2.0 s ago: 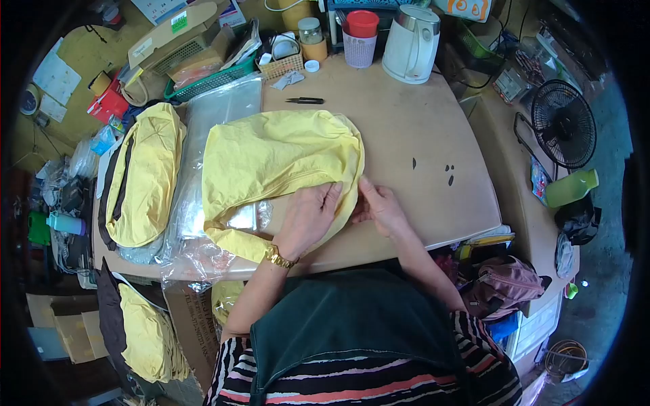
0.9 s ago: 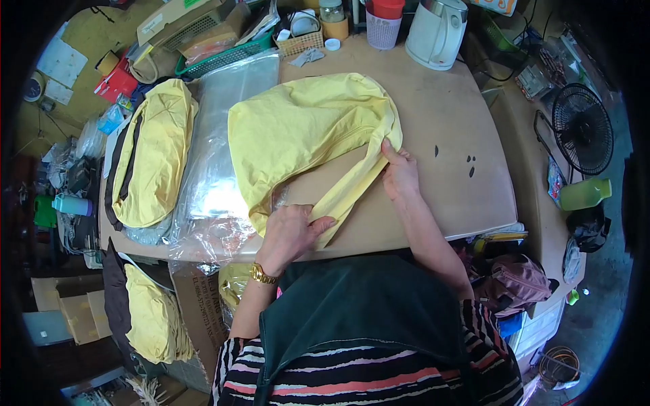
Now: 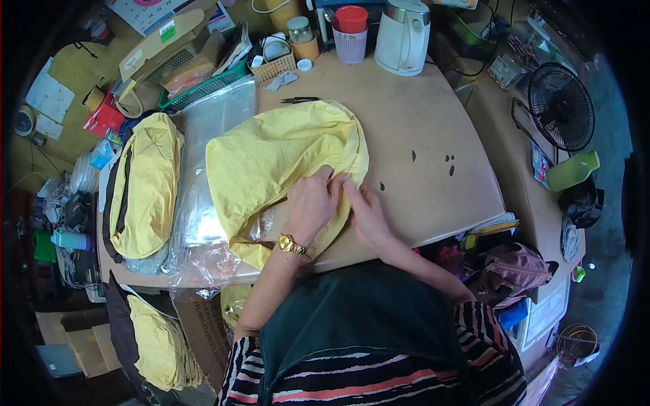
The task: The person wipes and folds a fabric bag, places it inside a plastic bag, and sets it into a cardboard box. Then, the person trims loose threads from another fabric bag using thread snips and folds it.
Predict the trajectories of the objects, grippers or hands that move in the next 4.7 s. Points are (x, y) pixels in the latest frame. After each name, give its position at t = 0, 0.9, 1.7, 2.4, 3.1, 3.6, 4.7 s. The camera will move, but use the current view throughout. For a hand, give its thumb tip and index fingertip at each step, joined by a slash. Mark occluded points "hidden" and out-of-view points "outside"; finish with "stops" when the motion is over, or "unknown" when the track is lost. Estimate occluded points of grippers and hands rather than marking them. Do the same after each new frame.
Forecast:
yellow fabric shoulder bag: (282, 157) (290, 146) (291, 134) (280, 144) (284, 139) (290, 136) (324, 183)
left hand: (345, 178)/(328, 187) (310, 205)/(295, 215) (335, 223)/(340, 221) (256, 203)/(274, 194) (275, 203)/(292, 191) (275, 203)/(287, 189) (227, 164)/(220, 158)
right hand: (344, 186)/(336, 190) (338, 263)/(333, 261) (369, 161)/(374, 163) (341, 181)/(344, 170) (266, 189)/(269, 185) (276, 169)/(283, 166) (394, 137)/(397, 130)

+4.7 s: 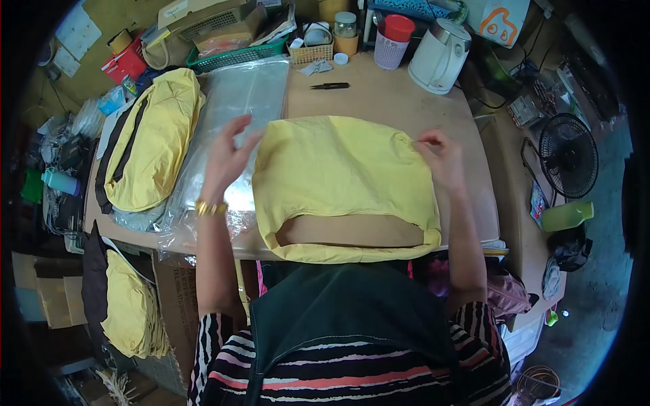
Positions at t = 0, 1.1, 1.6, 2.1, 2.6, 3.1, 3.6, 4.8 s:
yellow fabric shoulder bag: (343, 173) (345, 179) (348, 130) (347, 156) (342, 163) (345, 169) (344, 171) (353, 166)
left hand: (256, 131)/(248, 124) (265, 137)/(264, 146) (244, 186)/(247, 182) (270, 184)/(268, 174) (270, 176)/(269, 172) (257, 170)/(258, 169) (257, 174)/(259, 181) (300, 201)/(305, 205)
right hand: (419, 145)/(423, 139) (415, 131)/(415, 137) (447, 177)/(447, 175) (431, 178)/(433, 170) (435, 160)/(434, 157) (439, 159)/(437, 160) (428, 154)/(430, 157) (300, 166)/(308, 164)

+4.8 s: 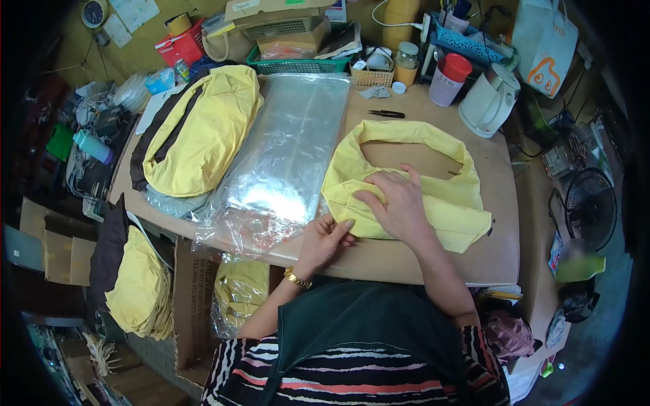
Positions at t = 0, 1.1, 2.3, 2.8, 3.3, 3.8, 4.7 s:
yellow fabric shoulder bag: (408, 198) (387, 207) (403, 210) (401, 200) (411, 201) (406, 191) (401, 201)
left hand: (351, 221)/(355, 225) (321, 199)/(319, 200) (473, 220)/(465, 214) (420, 238)/(425, 208) (342, 212)/(340, 205) (327, 212)/(329, 212) (379, 216)/(368, 183)
right hand: (363, 189)/(369, 189) (443, 212)/(457, 210) (450, 229)/(463, 222) (463, 218)/(470, 203) (476, 224)/(482, 222) (465, 234)/(466, 233) (421, 223)/(434, 196)

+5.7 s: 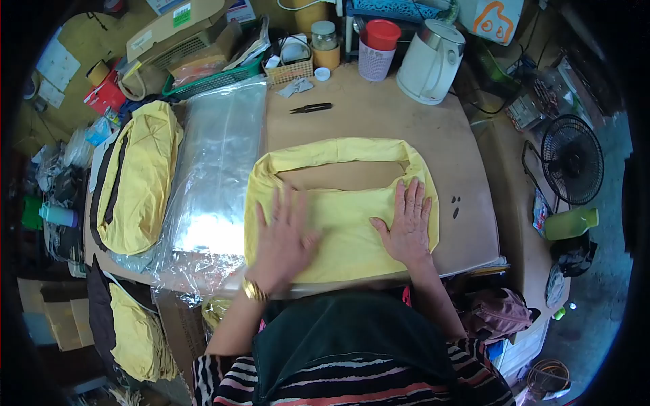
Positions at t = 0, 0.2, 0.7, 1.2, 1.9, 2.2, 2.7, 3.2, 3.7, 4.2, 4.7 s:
yellow fabric shoulder bag: (342, 221) (341, 221) (349, 221) (348, 217) (350, 219) (353, 219) (354, 221) (358, 225) (345, 223) (355, 222) (351, 223)
left hand: (311, 225)/(291, 188) (327, 260)/(313, 221) (358, 253)/(360, 219) (422, 216)/(426, 182) (421, 212)/(432, 186) (423, 212)/(434, 186) (425, 213)/(434, 187) (426, 220)/(437, 193) (408, 209)/(418, 182) (294, 288)/(290, 264) (275, 267)/(276, 261)
right hand: (373, 219)/(405, 182) (376, 218)/(405, 182) (448, 210)/(459, 201) (428, 227)/(446, 217) (436, 242)/(436, 224) (429, 234)/(432, 215) (445, 238)/(447, 228) (412, 238)/(432, 205) (392, 239)/(413, 205) (357, 242)/(354, 216) (294, 240)/(282, 203)

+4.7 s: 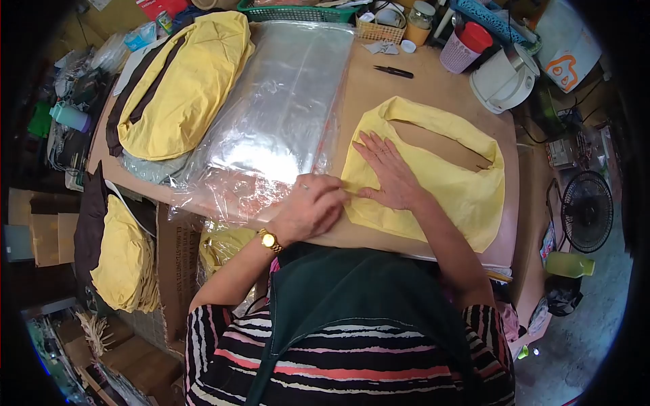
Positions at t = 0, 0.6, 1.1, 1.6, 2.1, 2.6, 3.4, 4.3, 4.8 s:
yellow fabric shoulder bag: (427, 183) (417, 183) (406, 191) (411, 188) (406, 184) (408, 185) (410, 192) (419, 184) (417, 182)
left hand: (336, 206)/(346, 198) (348, 239)/(347, 229) (388, 186)/(379, 150) (328, 112)/(348, 117) (347, 125)/(356, 120) (353, 128)/(367, 139) (410, 125)/(426, 148) (460, 207)/(469, 195) (472, 172)/(487, 154)
right hand: (358, 185)/(358, 144) (333, 164)/(337, 130) (439, 183)/(456, 160) (503, 171)/(472, 144) (478, 179)/(452, 176) (350, 107)/(357, 111) (434, 124)/(438, 133) (490, 177)/(490, 177) (446, 205)/(465, 183)

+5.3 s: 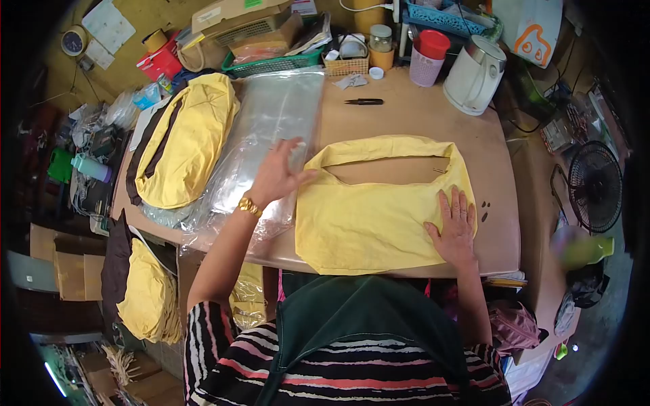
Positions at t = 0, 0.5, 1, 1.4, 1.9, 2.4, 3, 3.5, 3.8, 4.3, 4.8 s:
yellow fabric shoulder bag: (384, 213) (387, 194) (388, 191) (397, 192) (396, 196) (387, 191) (396, 189) (417, 178) (403, 192) (396, 198) (397, 202)
left hand: (304, 161)/(299, 135) (315, 226)/(318, 196) (296, 230)/(302, 233) (357, 225)/(355, 193) (347, 225)/(350, 221) (325, 230)/(328, 231) (331, 235)/(333, 230) (296, 139)/(272, 147) (324, 131)/(315, 134) (349, 161)/(338, 136) (377, 203)/(378, 170)
right hand: (428, 225)/(444, 193) (438, 209)/(455, 184) (441, 201)/(457, 178) (387, 214)/(397, 180) (380, 245)/(387, 219) (461, 218)/(452, 214) (461, 232)/(457, 227) (549, 177)/(546, 174) (482, 137)/(480, 132) (440, 162)/(450, 152) (417, 191)/(425, 163)

